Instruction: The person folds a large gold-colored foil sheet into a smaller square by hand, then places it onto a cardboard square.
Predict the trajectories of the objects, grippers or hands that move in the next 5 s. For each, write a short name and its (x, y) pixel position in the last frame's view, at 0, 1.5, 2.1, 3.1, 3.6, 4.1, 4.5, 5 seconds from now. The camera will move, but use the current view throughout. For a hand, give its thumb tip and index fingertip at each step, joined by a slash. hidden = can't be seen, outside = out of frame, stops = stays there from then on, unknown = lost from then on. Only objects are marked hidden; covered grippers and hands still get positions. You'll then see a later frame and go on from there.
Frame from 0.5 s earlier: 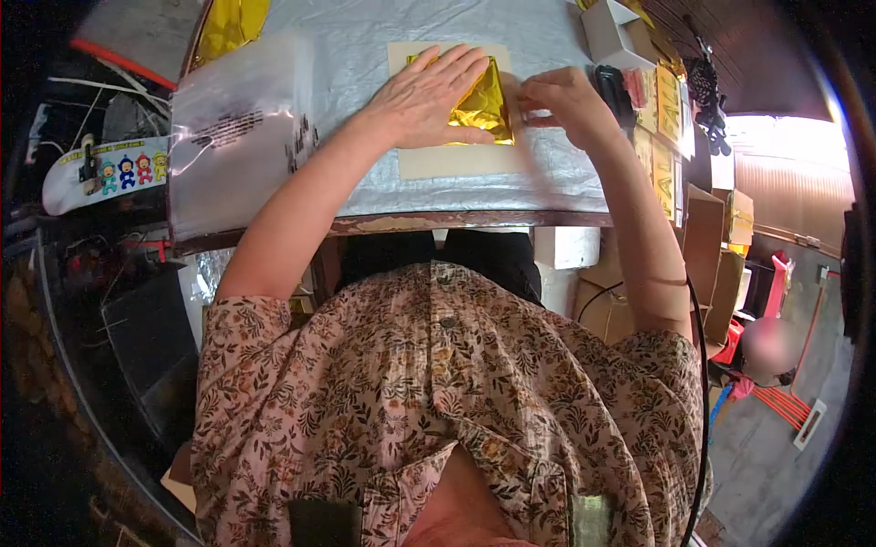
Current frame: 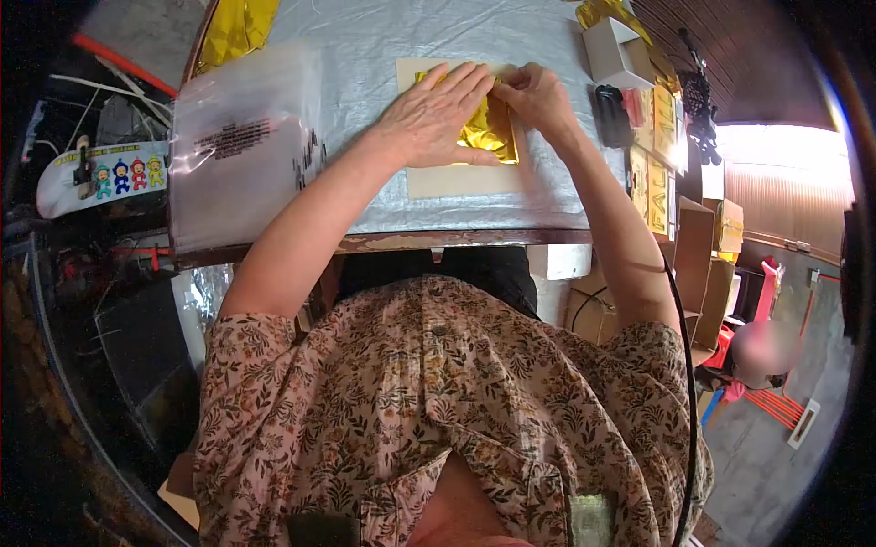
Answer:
folded gold foil square: (476, 126) (491, 104) (579, 118) (543, 137) (570, 144) (582, 147) (583, 160) (572, 157)
beige cardboard card with hang slot: (465, 134) (486, 113) (537, 133) (535, 143) (560, 150) (573, 149) (574, 164) (562, 160)
left hand: (493, 161)/(487, 73) (443, 60)/(411, 32) (532, 99)/(536, 123) (487, 33)/(475, 31) (620, 49)/(619, 39) (644, 36)/(635, 27) (588, 91)/(581, 80) (496, 68)/(496, 40)
right hand: (492, 84)/(513, 81) (528, 119)/(529, 126) (578, 152)/(561, 142) (572, 163)/(561, 161) (590, 168)/(580, 165) (599, 172)/(589, 167) (602, 182)/(593, 174) (597, 183)/(584, 172)

